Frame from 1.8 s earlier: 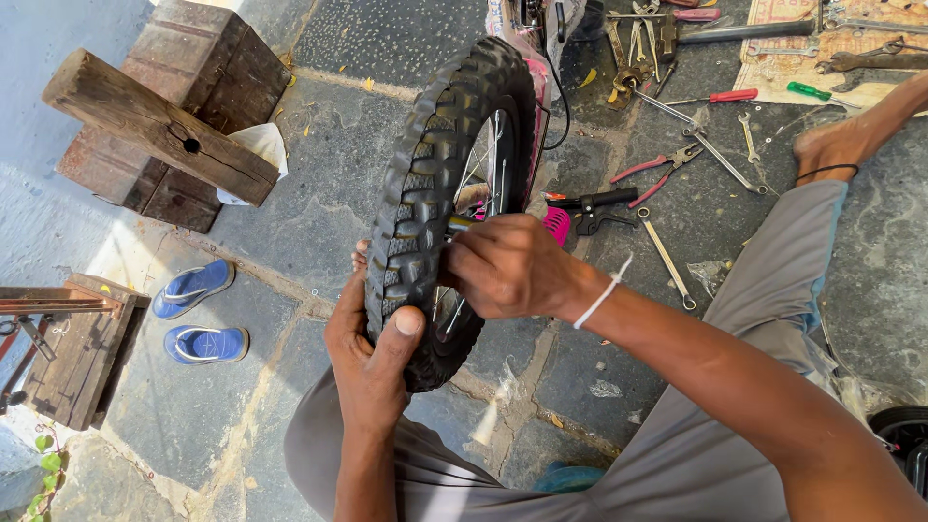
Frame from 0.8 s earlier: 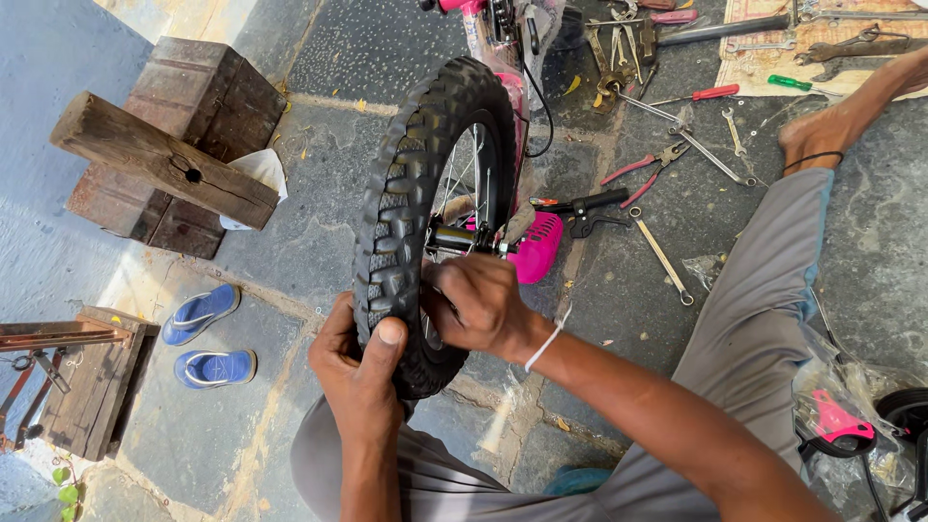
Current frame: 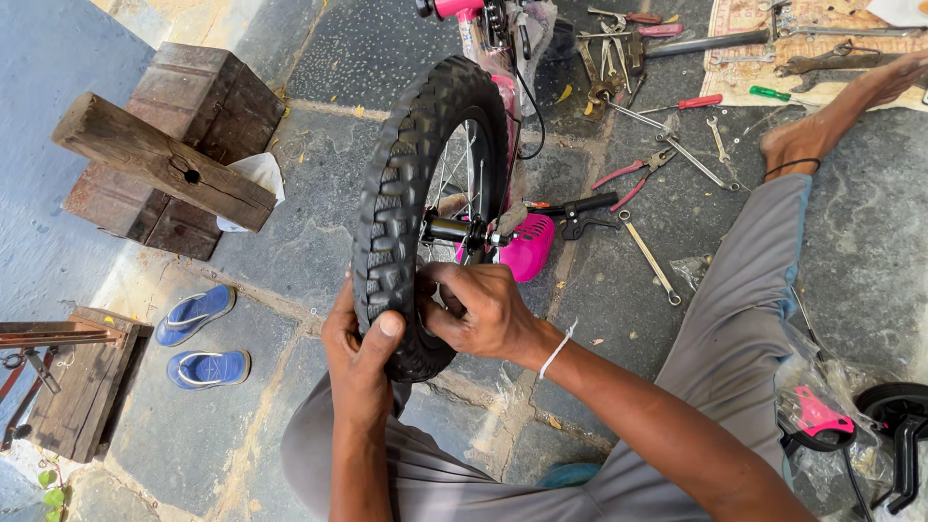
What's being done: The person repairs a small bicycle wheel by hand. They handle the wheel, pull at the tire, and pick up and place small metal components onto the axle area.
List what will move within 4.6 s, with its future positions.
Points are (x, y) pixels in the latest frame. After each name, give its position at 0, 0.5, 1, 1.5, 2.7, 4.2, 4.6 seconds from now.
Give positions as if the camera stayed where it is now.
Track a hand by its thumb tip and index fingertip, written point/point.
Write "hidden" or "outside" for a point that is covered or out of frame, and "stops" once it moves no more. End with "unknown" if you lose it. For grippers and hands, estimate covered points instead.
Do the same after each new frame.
small bicycle wheel with black knobby tire: (428, 220) (428, 214) (424, 219) (428, 223) (425, 221) (406, 231) (275, 332)
small round metal spoke wrench: hidden (433, 279) (436, 276) (427, 288) (424, 284) (545, 363) hidden
left hand: (394, 320)/(392, 271) (401, 327)/(378, 274) (391, 334)/(387, 282) (394, 338)/(385, 278) (394, 333)/(378, 274) (312, 244)/(310, 224) (287, 478)/(290, 473)
right hand: (429, 299)/(426, 274) (443, 309)/(443, 289) (439, 297)/(445, 259) (424, 306)/(421, 263) (423, 299)/(417, 264) (533, 369)/(544, 351) (494, 282)/(471, 265)

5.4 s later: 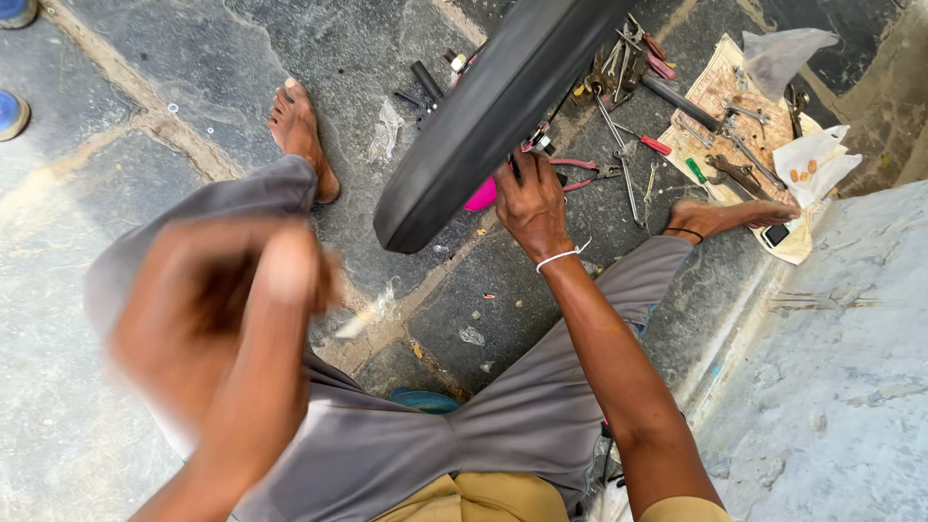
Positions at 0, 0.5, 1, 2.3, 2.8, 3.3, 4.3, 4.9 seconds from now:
small bicycle wheel with black knobby tire: (500, 116) (494, 107) (498, 92) (520, 102) (552, 123) (544, 131) (541, 125) (550, 124)
small round metal spoke wrench: hidden hidden hidden (493, 197) (507, 183) (500, 170) stops
left hand: (307, 256)/(302, 249) (417, 254)/(368, 186) (433, 219)/(383, 180) (461, 237)/(420, 174) (515, 228)/(436, 116) (502, 203)/(457, 140) (494, 197)/(452, 131) (504, 206)/(464, 152)
right hand: (502, 175)/(499, 146) (499, 178)/(495, 145) (495, 177)/(491, 152) (488, 214)/(500, 194) (489, 202)/(512, 168) (490, 193)/(497, 139) (495, 190)/(484, 131) (484, 182)/(503, 148)

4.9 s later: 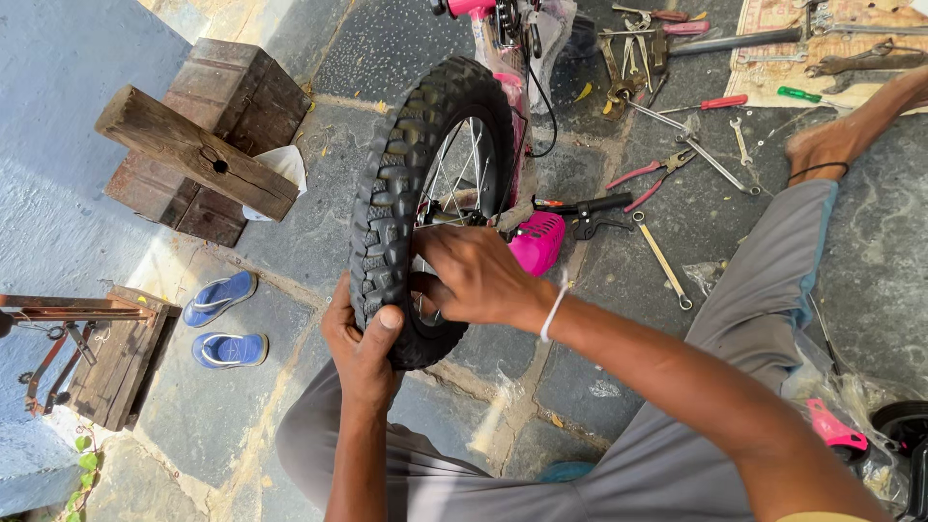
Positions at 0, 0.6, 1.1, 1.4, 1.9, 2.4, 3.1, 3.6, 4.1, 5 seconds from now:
small bicycle wheel with black knobby tire: (429, 215) (421, 218) (423, 219) (419, 215) (410, 223) (480, 173) (467, 183) (444, 197) (410, 174) (456, 192)
small round metal spoke wrench: (422, 267) (424, 269) (422, 276) (419, 280) (436, 251) (536, 319) hidden hidden hidden hidden
left hand: (389, 312)/(386, 270) (393, 307)/(383, 260) (393, 305)/(382, 271) (389, 293)/(390, 276) (397, 271)/(358, 233) (456, 370)/(462, 367) (433, 360)/(441, 363) (378, 358)/(384, 354) (434, 288)/(369, 245) (454, 365)/(422, 344)
right hand: (425, 277)/(417, 248) (420, 284)/(417, 244) (425, 292)/(402, 246) (426, 299)/(412, 246) (423, 257)/(424, 234) (549, 314)/(542, 310) (522, 255)/(495, 234) (504, 252)/(498, 235) stops

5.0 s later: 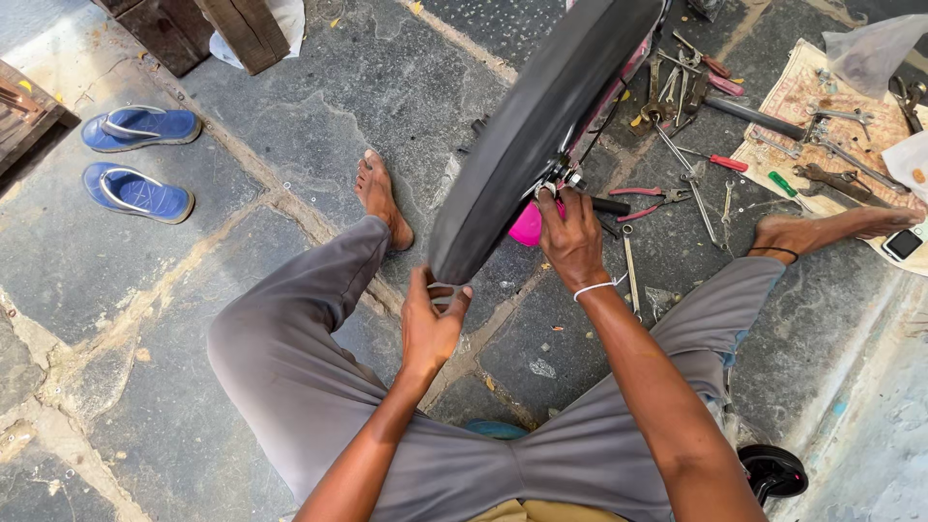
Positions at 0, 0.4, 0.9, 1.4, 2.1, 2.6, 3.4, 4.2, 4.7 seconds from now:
small bicycle wheel with black knobby tire: (539, 130) (540, 132) (543, 129) (566, 103) (527, 138) (543, 134) (557, 124) (556, 131) (566, 124)
small round metal spoke wrench: hidden hidden hidden hidden hidden (528, 225) (520, 194) (520, 203) hidden
left hand: (468, 291)/(436, 262) (490, 285)/(435, 232) (487, 267)/(447, 240) (545, 188)/(480, 92) (484, 275)/(458, 251) (491, 262)/(460, 214) (505, 238)/(461, 163) (501, 232)/(472, 170) (510, 223)/(495, 180)
right hand: (545, 205)/(545, 188) (548, 206)/(547, 189) (550, 206)/(547, 189) (552, 210)/(548, 190) (548, 208)/(543, 189) (524, 241)/(532, 227) (516, 204)/(529, 178) (524, 208)/(535, 169) (526, 204)/(535, 177)

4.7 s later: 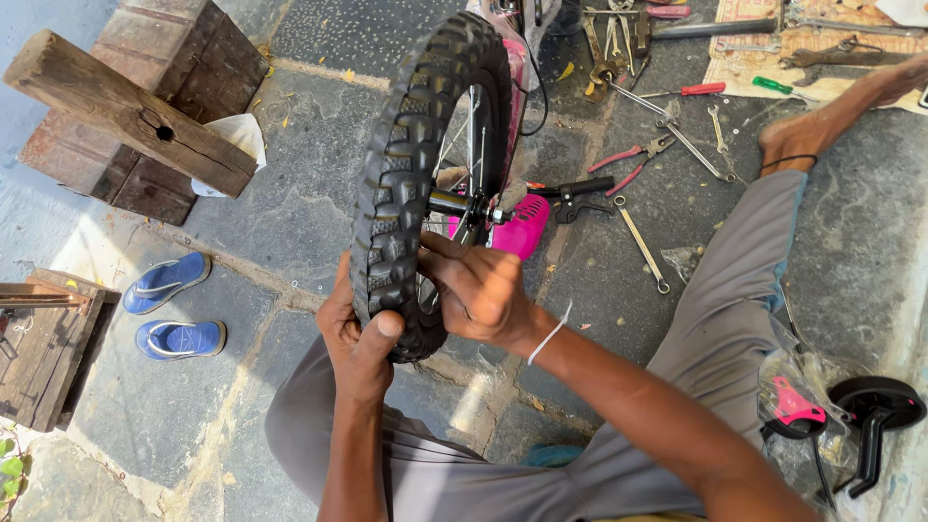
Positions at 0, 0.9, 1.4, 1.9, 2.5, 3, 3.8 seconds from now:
small round metal spoke wrench: hidden hidden (434, 243) (427, 260) (429, 271) (434, 250) (428, 261)
left hand: (391, 322)/(393, 262) (396, 313)/(379, 255) (395, 309)/(380, 253) (388, 318)/(378, 254) (396, 320)/(384, 257) (392, 315)/(382, 254) (396, 299)/(387, 254)
right hand: (436, 270)/(425, 248) (436, 277)/(432, 258) (444, 241)/(442, 216) (424, 276)/(432, 238) (430, 278)/(429, 243) (436, 266)/(436, 239) (433, 259)/(419, 235)

